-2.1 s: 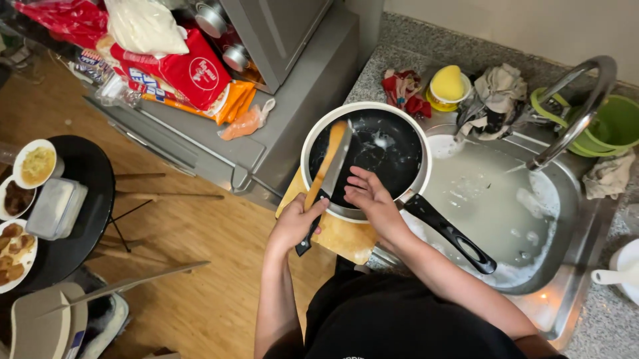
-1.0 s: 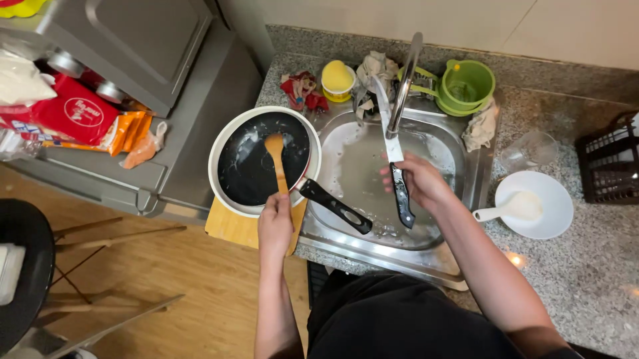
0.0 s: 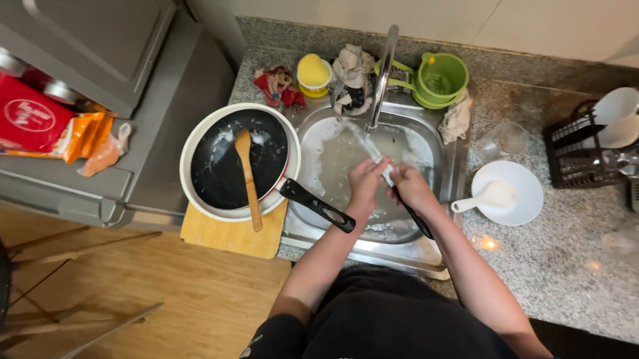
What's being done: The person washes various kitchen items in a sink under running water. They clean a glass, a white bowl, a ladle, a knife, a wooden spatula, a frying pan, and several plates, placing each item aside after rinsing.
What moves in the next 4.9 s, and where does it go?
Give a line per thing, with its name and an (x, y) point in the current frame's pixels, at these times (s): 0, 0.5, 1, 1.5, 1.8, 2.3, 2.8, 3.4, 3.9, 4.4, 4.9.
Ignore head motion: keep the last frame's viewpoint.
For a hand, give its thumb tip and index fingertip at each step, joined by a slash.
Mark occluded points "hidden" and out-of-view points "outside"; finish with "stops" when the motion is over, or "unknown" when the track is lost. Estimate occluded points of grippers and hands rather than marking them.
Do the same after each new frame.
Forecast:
black-handled kitchen knife: (386, 175) (402, 189) (360, 119) (365, 110) (363, 119) (358, 119) (410, 162) (556, 201) (530, 218) (524, 229) (524, 229)
left hand: (390, 159)/(381, 162) (365, 130)/(367, 131) (361, 137)/(364, 141) (364, 144)/(376, 161) (372, 147)/(379, 162) (379, 166)/(383, 177) (395, 207)/(403, 212) (557, 247)/(545, 226) (563, 254)/(538, 233) (477, 216)/(475, 195) (262, 179)/(246, 177)
right hand: (393, 170)/(390, 179) (402, 188)/(402, 196) (361, 123)/(360, 127) (358, 139)/(368, 134) (364, 134)/(364, 134) (357, 141)/(351, 146) (420, 176)/(416, 174) (554, 239)/(571, 224) (536, 239)/(544, 230) (488, 198)/(491, 195) (326, 181)/(323, 172)

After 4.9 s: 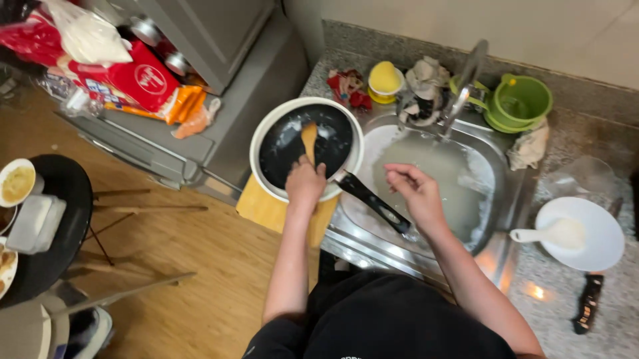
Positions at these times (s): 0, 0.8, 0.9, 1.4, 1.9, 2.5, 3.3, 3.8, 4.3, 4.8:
wooden spatula: (310, 158) (421, 180) (431, 190) (431, 176) (435, 145) (427, 152) (411, 172) (420, 171) (483, 150) (602, 197)
left hand: (323, 168)/(308, 163) (428, 218)/(419, 189) (433, 235)/(431, 204) (422, 227)/(417, 220) (429, 139)/(434, 158) (415, 170)/(409, 196) (402, 181)/(397, 206) (425, 143)/(428, 167) (450, 171)/(444, 182) (539, 221)/(536, 208)
right hand: (390, 177)/(389, 168) (432, 141)/(434, 139) (435, 138)/(432, 136) (430, 132)/(424, 128) (435, 134)/(426, 131) (412, 154)/(413, 149) (431, 137)/(431, 127) (431, 125)/(424, 132) (530, 127)/(519, 121) (571, 187)/(587, 193)

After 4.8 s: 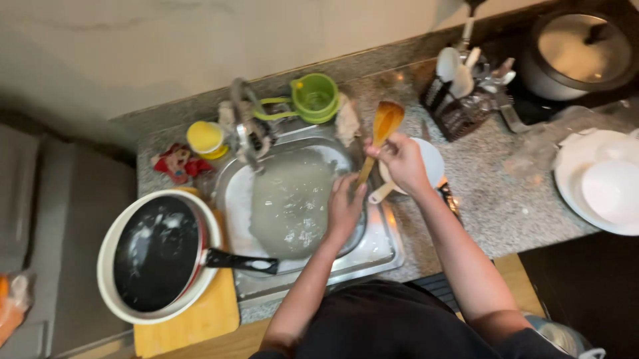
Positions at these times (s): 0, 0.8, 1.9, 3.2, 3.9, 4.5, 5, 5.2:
wooden spatula: (373, 152) (523, 73) hidden (422, 108) stops
red and black frying pan: (159, 252) (159, 252) (159, 252) (293, 188) (300, 171) (301, 181) (298, 199) (310, 196)
left hand: (365, 185)/(361, 175) (487, 93)/(486, 83) (239, 235)/(232, 221) (315, 213)/(313, 186) (309, 195)/(285, 179) (247, 180)/(249, 182) (231, 206)/(232, 202) (238, 208)/(241, 202)
right hand: (361, 151)/(374, 148) (493, 82)/(503, 80) (257, 229)/(254, 233) (336, 286)/(332, 250) (333, 264)/(328, 230) (345, 251)/(337, 230) (282, 218)/(297, 189) (253, 205)/(262, 174)

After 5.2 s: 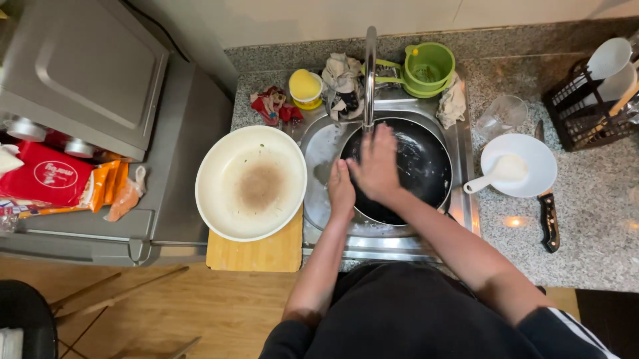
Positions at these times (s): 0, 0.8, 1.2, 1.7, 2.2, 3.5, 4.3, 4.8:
red and black frying pan: (394, 171) (373, 162) (379, 161) (366, 155) (368, 156) (403, 176) (382, 141) (385, 156)
left hand: (340, 160)/(338, 157) (325, 154)/(324, 148) (331, 151)/(329, 147) (320, 148)/(317, 139) (322, 150)/(320, 144) (349, 138)/(364, 156) (406, 161)/(401, 131) (374, 121)/(364, 106)
right hand: (349, 162)/(367, 133) (379, 192)/(370, 165) (365, 197)/(358, 170) (398, 205)/(408, 200) (393, 180)/(400, 148) (450, 224)/(445, 180) (421, 198)/(432, 158) (432, 206)/(437, 167)

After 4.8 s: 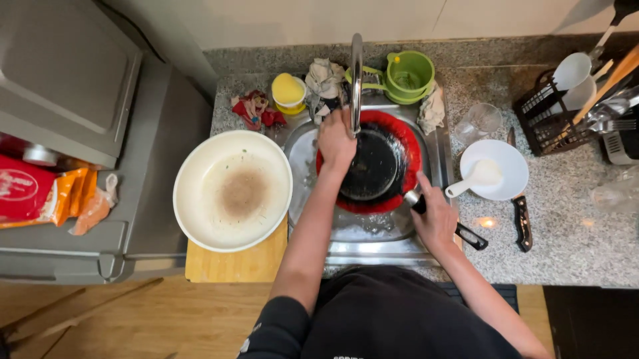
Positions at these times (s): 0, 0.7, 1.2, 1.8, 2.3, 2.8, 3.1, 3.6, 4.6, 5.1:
red and black frying pan: (369, 162) (372, 141) (372, 154) (373, 177) (371, 179) (364, 166) (363, 165) (364, 167) (377, 169) (378, 172)
left hand: (357, 126)/(347, 111) (404, 173)/(412, 147) (343, 136)/(330, 127) (338, 130)/(337, 140) (338, 154)/(325, 155) (311, 157)/(311, 152) (314, 157)/(313, 146) (314, 157)/(312, 147) (324, 162)/(322, 159) (326, 164)/(324, 159)
right hand: (414, 210)/(419, 172) (412, 194)/(422, 169) (410, 205)/(417, 184) (415, 221)/(422, 203) (402, 228)/(408, 215) (389, 198)/(407, 181) (357, 174)/(372, 146) (349, 178)/(341, 151) (341, 167)/(348, 145) (338, 167)/(348, 143)

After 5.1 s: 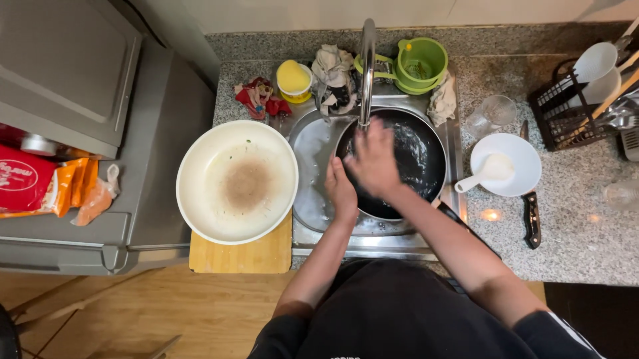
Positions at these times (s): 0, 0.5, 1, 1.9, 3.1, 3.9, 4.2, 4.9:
red and black frying pan: (390, 164) (377, 160) (384, 163) (386, 163) (386, 169) (386, 154) (398, 151) (409, 157)
left hand: (338, 155)/(335, 149) (325, 152)/(322, 149) (333, 152)/(328, 152) (330, 154)/(331, 154) (336, 154)/(335, 157) (325, 148)/(333, 154) (357, 166)/(361, 166) (359, 155)/(354, 156)
right hand: (349, 158)/(359, 132) (371, 168)/(381, 135) (365, 164)/(376, 129) (358, 194)/(348, 166) (357, 160)/(371, 128) (417, 189)/(428, 172) (426, 195)/(445, 155) (433, 197)/(446, 184)

